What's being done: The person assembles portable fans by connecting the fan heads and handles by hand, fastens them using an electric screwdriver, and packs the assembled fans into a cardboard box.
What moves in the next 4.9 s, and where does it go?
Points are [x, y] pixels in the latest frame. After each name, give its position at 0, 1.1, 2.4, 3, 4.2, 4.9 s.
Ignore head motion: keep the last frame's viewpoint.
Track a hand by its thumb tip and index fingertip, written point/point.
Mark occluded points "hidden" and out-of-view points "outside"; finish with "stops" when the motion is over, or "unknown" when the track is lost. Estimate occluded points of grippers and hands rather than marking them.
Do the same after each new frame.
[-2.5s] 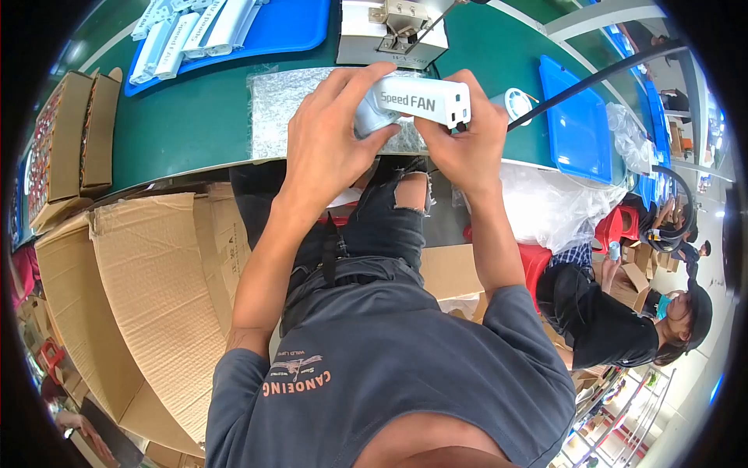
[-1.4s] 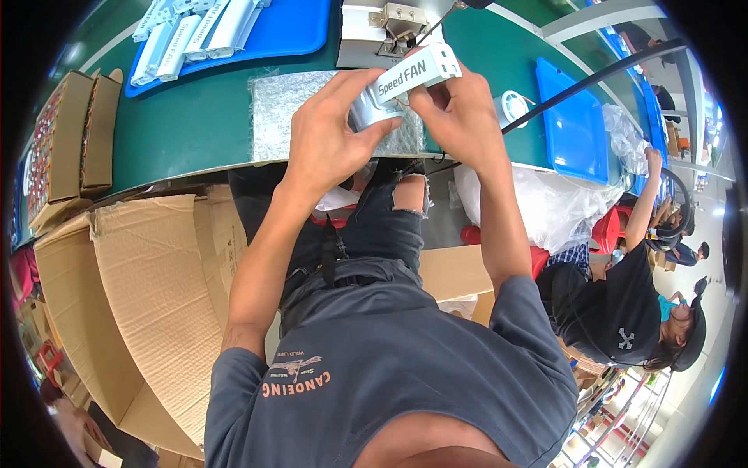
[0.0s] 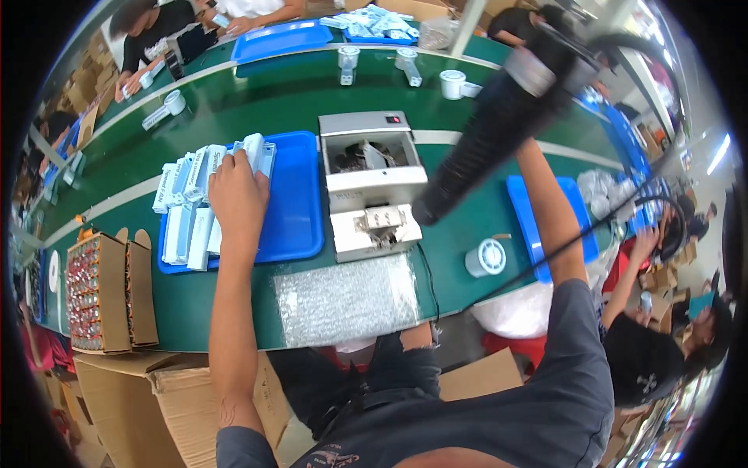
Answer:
light blue fan handle: [252, 152] [239, 134] [330, 329] [327, 314] [331, 324] [336, 307]
round light blue fan head: [485, 257] [485, 257] [417, 355] [384, 347] [386, 339] [384, 324]
left hand: [255, 176]/[241, 152] [214, 150]/[246, 142] [296, 309]/[324, 314] [355, 325]/[340, 288] [393, 341]/[348, 306] [392, 332]/[362, 298]
right hand: [499, 89]/[488, 89] [541, 220]/[540, 212] [457, 342]/[374, 307] [386, 368]/[375, 301] [373, 336]/[392, 314] [370, 328]/[389, 304]

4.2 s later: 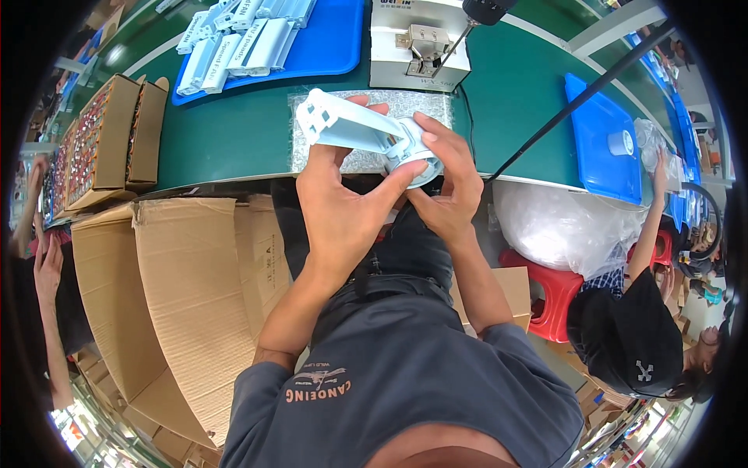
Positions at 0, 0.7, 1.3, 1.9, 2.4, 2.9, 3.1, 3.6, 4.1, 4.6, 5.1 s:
light blue fan handle: [348, 124] [359, 113] [371, 87] [409, 94] [402, 97] [469, 219] [548, 218] [561, 14] [562, 7] outside hidden
round light blue fan head: [413, 152] [413, 140] [396, 130] [394, 136] [404, 171] [393, 241] [493, 265] outside outside outside hidden
left hand: [419, 164]/[373, 106] [419, 161]/[391, 106] [411, 137]/[384, 98] [413, 146]/[396, 100] [405, 160]/[402, 108] [424, 230]/[441, 212] [430, 210]/[442, 181] [297, 144]/[296, 149] [295, 179]/[289, 171] [307, 63]/[299, 64] [284, 4]/outside
right hand: [394, 173]/[424, 134] [393, 164]/[422, 126] [414, 165]/[415, 113] [432, 144]/[416, 119] [432, 149]/[434, 126] [483, 241]/[465, 198] [579, 195]/[546, 202] [577, 21]/[564, 22] [564, 5]/[560, 8] [559, 4]/outside [651, 149]/[650, 147]

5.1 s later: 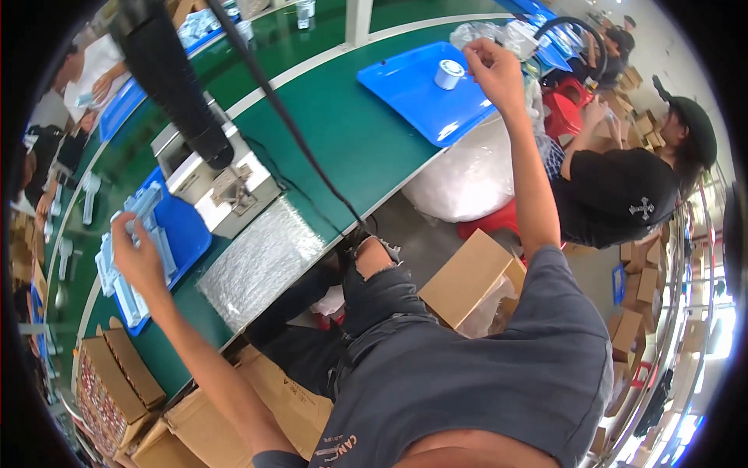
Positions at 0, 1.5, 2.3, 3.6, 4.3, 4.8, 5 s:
light blue fan handle: [126, 225] [217, 297] [205, 313] [228, 250] [232, 243] [231, 231] [235, 229]
round light blue fan head: [449, 74] [308, 318] [281, 295] [253, 250] stops
left hand: [138, 222]/[130, 216] [215, 279]/[227, 255] [255, 289]/[228, 262] [274, 253]/[239, 226] [277, 246]/[244, 224] stops
right hand: [462, 52]/[461, 50] [342, 336]/[279, 298] [304, 304]/[271, 258] [279, 252]/[259, 217] [280, 247]/[261, 220] [286, 235]/[259, 226] [286, 232]/[263, 224]

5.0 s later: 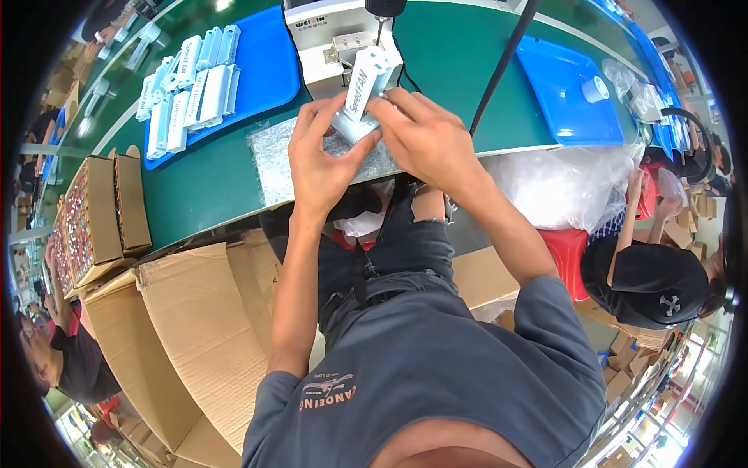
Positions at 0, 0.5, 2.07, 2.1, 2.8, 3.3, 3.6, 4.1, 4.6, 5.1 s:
light blue fan handle: [365, 83] [373, 87] outside outside outside outside outside outside hidden hidden
round light blue fan head: [354, 126] [358, 137] outside outside outside outside outside outside hidden hidden
light blue fan handle: hidden hidden hidden hidden hidden [233, 30] [228, 21] [199, 142] [280, 122] [295, 126]
round light blue fan head: [595, 89] [595, 89] [595, 89] [595, 89] [595, 89] [595, 89] [595, 89] [584, 77] [386, 148] [380, 164]
left hand: [375, 136]/[351, 94] [361, 146]/[348, 107] [268, 178]/[265, 184] [270, 181]/[268, 186] [274, 171]/[269, 169] [253, 43]/[242, 43] [216, 35]/[211, 27] [182, 150]/[175, 130] [267, 123]/[284, 103] [294, 128]/[282, 107]
right hand: [387, 128]/[370, 106] [381, 120]/[380, 117] outside outside outside [469, 50]/[464, 41] [575, 91]/[572, 86] [585, 79]/[589, 65] [360, 173]/[388, 113] [364, 183]/[382, 129]

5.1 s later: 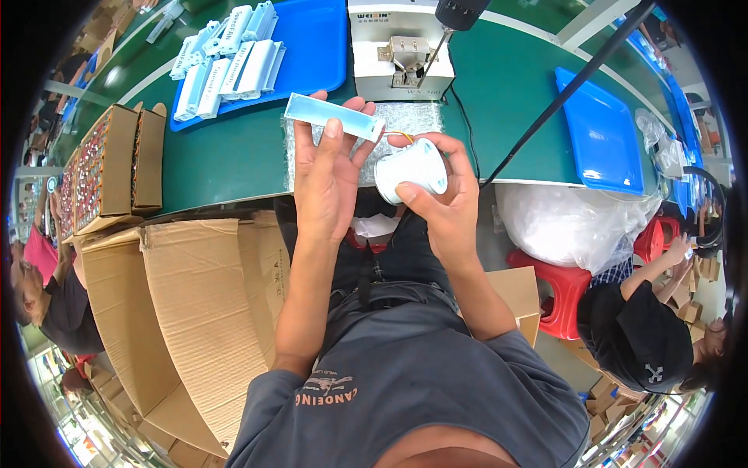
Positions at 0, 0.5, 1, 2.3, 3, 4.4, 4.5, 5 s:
light blue fan handle: [334, 117] [338, 117] [337, 108] [358, 119] [356, 114] [355, 121] [375, 133] [465, 224]
round light blue fan head: [411, 172] [416, 178] [410, 163] [409, 160] [400, 148] [381, 182] [377, 200] [401, 256]
left hand: [335, 119]/[324, 95] [335, 120]/[330, 93] [367, 130]/[348, 91] [417, 170]/[378, 112] [407, 156]/[373, 108] [374, 175]/[364, 126] [361, 182]/[375, 146] [427, 242]/[431, 226]
right hand: [394, 189]/[420, 138] [418, 187]/[425, 138] [391, 187]/[414, 128] [391, 178]/[427, 140] [394, 170]/[418, 125] [420, 157]/[418, 157] [418, 168]/[413, 163] [500, 197]/[481, 196]

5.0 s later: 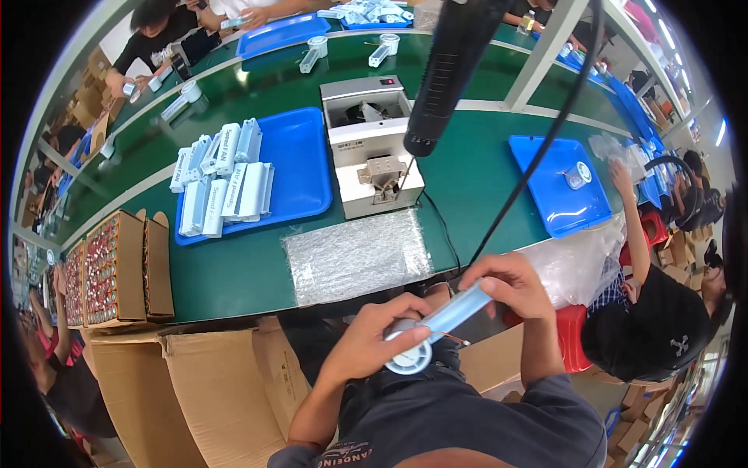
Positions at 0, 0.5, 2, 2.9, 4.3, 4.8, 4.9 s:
light blue fan handle: [456, 310] [558, 148] hidden [487, 63] hidden hidden hidden
round light blue fan head: [407, 347] [520, 165] hidden [490, 49] hidden hidden hidden
light blue fan handle: hidden hidden hidden [274, 222] [301, 253] [305, 256] [309, 257]
round light blue fan head: [577, 175] [577, 175] [577, 175] [578, 174] [375, 297] [366, 276] [368, 270]
left hand: [427, 332]/[427, 317] [287, 273]/[287, 276] [276, 222]/[264, 220] [272, 243]/[278, 215] [317, 259]/[315, 238] [344, 262]/[312, 232] [349, 264]/[316, 232]
right hand: [481, 281]/[465, 284] [582, 129]/[564, 133] [481, 147]/[478, 140] [574, 182]/[573, 155] [364, 305]/[353, 282] [358, 291]/[363, 253] [362, 300]/[367, 250]

